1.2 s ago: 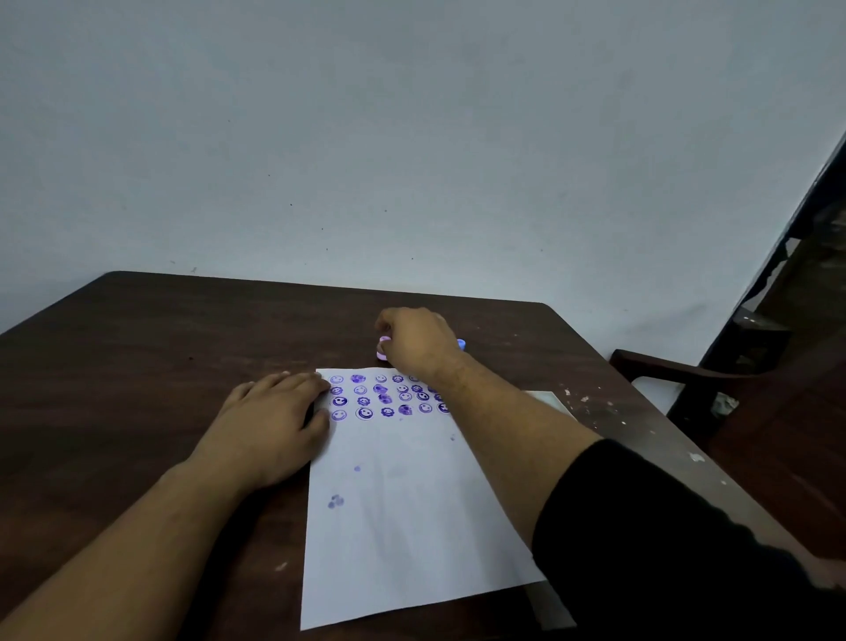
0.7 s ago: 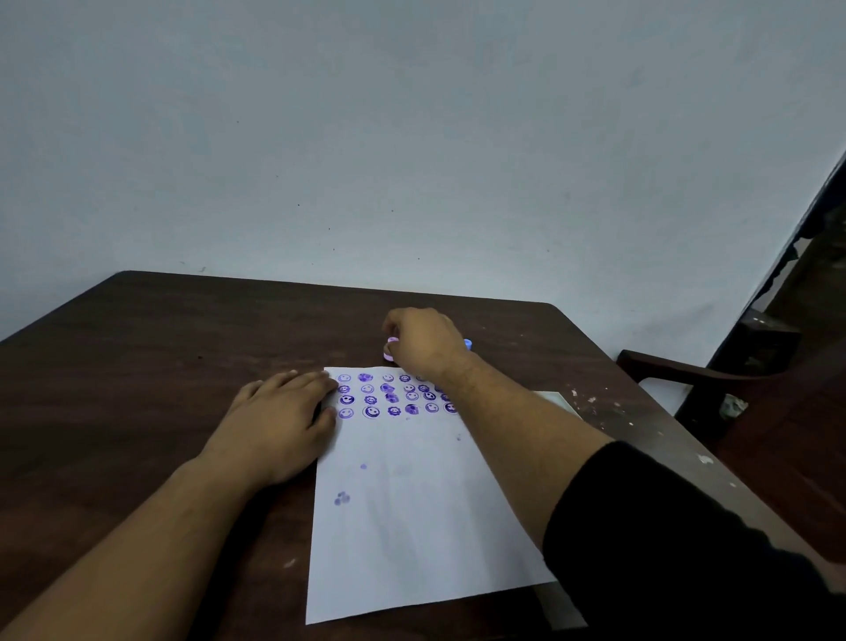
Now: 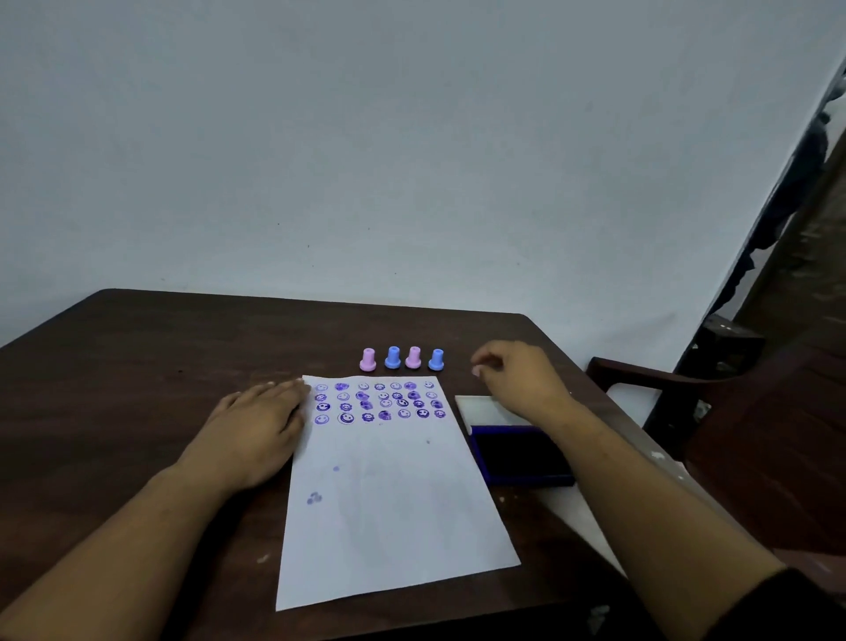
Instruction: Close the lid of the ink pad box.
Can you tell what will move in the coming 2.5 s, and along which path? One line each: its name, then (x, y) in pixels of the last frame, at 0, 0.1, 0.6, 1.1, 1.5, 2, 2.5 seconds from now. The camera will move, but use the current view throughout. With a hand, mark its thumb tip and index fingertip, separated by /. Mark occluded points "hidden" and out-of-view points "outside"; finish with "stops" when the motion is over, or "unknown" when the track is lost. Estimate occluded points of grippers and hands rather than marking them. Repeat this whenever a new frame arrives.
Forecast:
purple ink pad box with white lid: (513, 440) (513, 440) (530, 442) (537, 432) (565, 435) (573, 457) (557, 455)
right hand: (477, 370)/(472, 366) (492, 379)/(488, 376) (504, 396)/(497, 402) (510, 377)/(503, 385) (532, 374)/(521, 375) (554, 450)/(540, 443) (543, 477)/(535, 467)

